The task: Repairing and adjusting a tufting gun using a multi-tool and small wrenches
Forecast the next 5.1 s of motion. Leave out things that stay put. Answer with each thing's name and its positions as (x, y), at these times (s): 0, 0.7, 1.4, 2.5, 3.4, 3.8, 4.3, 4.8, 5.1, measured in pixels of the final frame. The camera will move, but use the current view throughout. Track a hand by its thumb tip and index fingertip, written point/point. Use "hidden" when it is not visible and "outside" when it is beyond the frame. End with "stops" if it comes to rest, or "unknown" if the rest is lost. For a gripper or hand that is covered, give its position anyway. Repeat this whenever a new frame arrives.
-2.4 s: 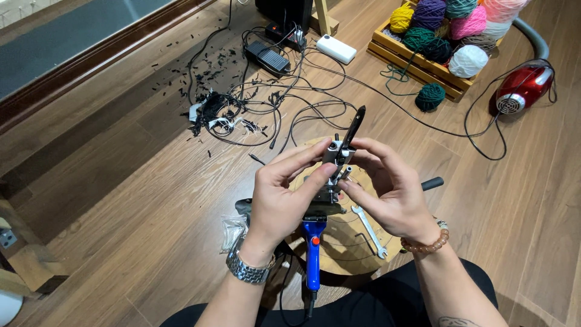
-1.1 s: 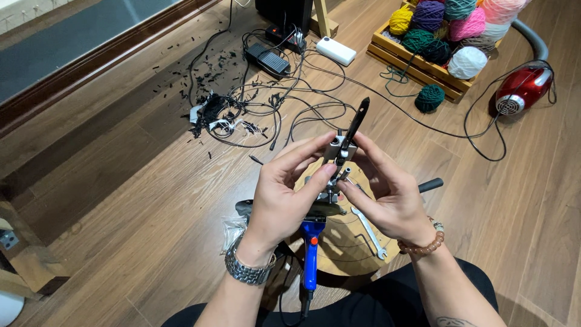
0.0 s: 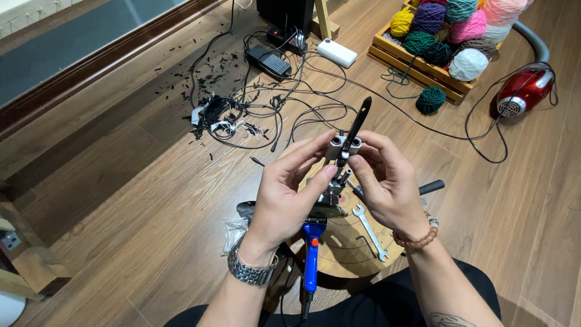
tufting gun with blue handle: (320, 211) (321, 210) (327, 207) (331, 205) (331, 201) (333, 202) (325, 208) (321, 211) (321, 211)
black needle on metal slider block: (349, 139) (348, 139) (348, 140) (348, 141) (349, 141) (353, 121) (377, 127) (372, 151) (358, 180)
left hand: (337, 169)/(332, 130) (334, 168)/(332, 131) (332, 169)/(331, 130) (332, 162)/(327, 151) (331, 165)/(322, 145) (331, 165)/(321, 142) (329, 164)/(324, 146) (295, 151)/(304, 157) (301, 165)/(294, 137)
right hand: (353, 159)/(352, 130) (349, 166)/(355, 131) (354, 164)/(363, 138) (359, 149)/(329, 138) (358, 137)/(327, 128) (370, 123)/(336, 116) (394, 130)/(360, 127) (370, 158)/(366, 146) (344, 186)/(353, 176)

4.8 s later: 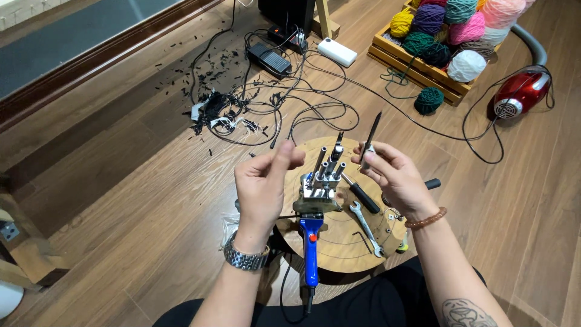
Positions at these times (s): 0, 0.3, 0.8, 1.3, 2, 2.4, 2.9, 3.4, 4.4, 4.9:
tufting gun with blue handle: (318, 204) (318, 204) (317, 203) (318, 202) (319, 204) (318, 206) (315, 206) (303, 195) (307, 186) (310, 184)
black needle on metal slider block: (369, 147) (355, 176) hidden hidden hidden hidden (337, 177) stops
left hand: (292, 144)/(302, 150) (298, 158)/(292, 130) (312, 181)/(309, 161) (317, 195)/(315, 173) (313, 206)/(309, 175) (316, 206)/(307, 173) (313, 204)/(294, 175) (322, 206)/(303, 152) (299, 206)/(299, 139) (289, 199)/(302, 141)
right hand: (366, 153)/(363, 142) (341, 181)/(350, 172) (335, 189)/(344, 188) (333, 190)/(342, 187) (347, 198)/(344, 174) (340, 217)/(341, 187) (319, 251)/(325, 240) (276, 264)/(288, 258) (311, 201)/(318, 160) (302, 196)/(321, 158)

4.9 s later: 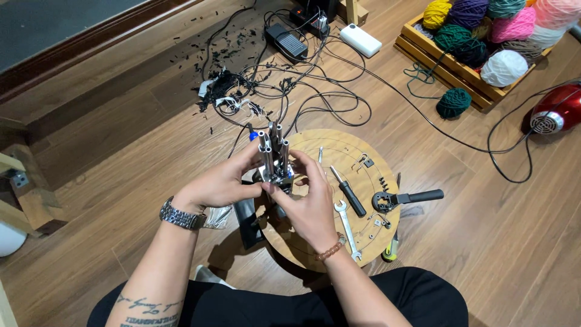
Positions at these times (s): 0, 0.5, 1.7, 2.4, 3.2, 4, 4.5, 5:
left hand: (255, 187)/(275, 128) (252, 188)/(267, 127) (267, 179)/(257, 140) (266, 184)/(258, 143) stops
right hand: (262, 186)/(293, 148) (257, 185)/(291, 153) (271, 185)/(291, 119) (274, 190)/(283, 123) (268, 193)/(272, 137) (260, 191)/(266, 138) (267, 188)/(273, 139) (266, 187)/(272, 137)

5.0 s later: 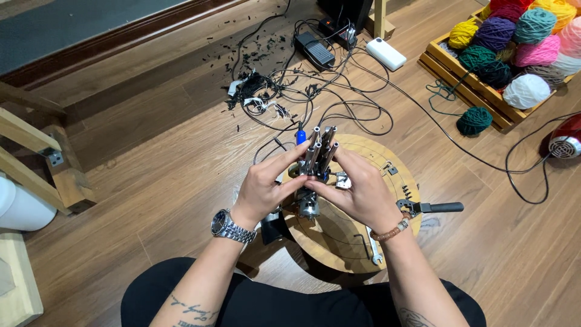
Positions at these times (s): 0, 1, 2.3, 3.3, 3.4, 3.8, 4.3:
left hand: (311, 177)/(310, 141) (310, 178)/(311, 142) (308, 173)/(297, 140) (309, 176)/(305, 148) stops
right hand: (311, 181)/(322, 135) (311, 181)/(324, 135) (301, 166)/(327, 141) (313, 173)/(320, 148) (314, 173)/(320, 149) (315, 173)/(321, 148) (316, 182)/(325, 147)

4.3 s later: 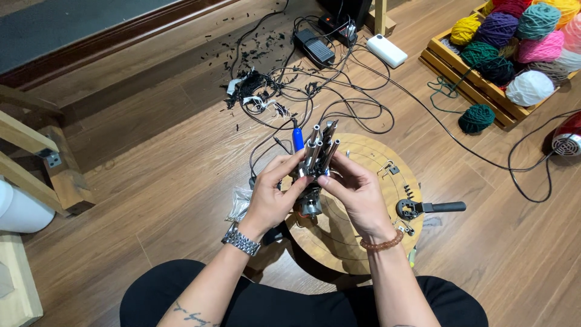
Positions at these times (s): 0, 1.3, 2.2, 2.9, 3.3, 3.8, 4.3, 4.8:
left hand: (307, 178)/(307, 147) (300, 182)/(301, 158) stops
right hand: (317, 183)/(326, 147) (287, 183)/(324, 163) (286, 178)/(325, 167) (290, 180)/(329, 164) (289, 173)/(327, 168) (295, 187)/(332, 160) (303, 188)/(334, 148) (301, 183)/(316, 146)

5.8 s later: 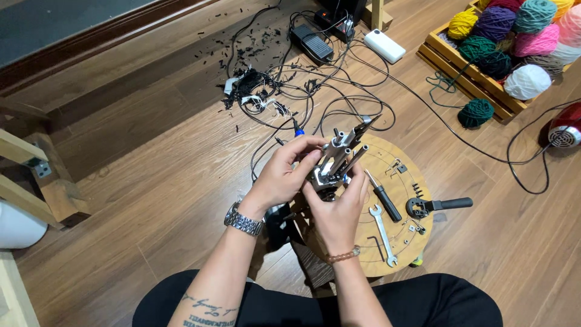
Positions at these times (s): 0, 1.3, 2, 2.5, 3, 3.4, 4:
tufting gun with blue handle: (330, 174) (316, 177) (315, 176) (315, 177) (318, 176) stops
left hand: (318, 151)/(332, 141) (310, 143)/(321, 134) (311, 142)/(322, 127) (311, 143)/(321, 125) (317, 140)/(324, 127) (316, 140)/(321, 125) (315, 144)/(318, 126)
right hand: (307, 185)/(349, 159) (326, 151)/(350, 147) (320, 155)/(343, 148) (321, 155)/(343, 144) (321, 157)/(343, 146) (321, 158)/(343, 145) (317, 162)/(337, 149)

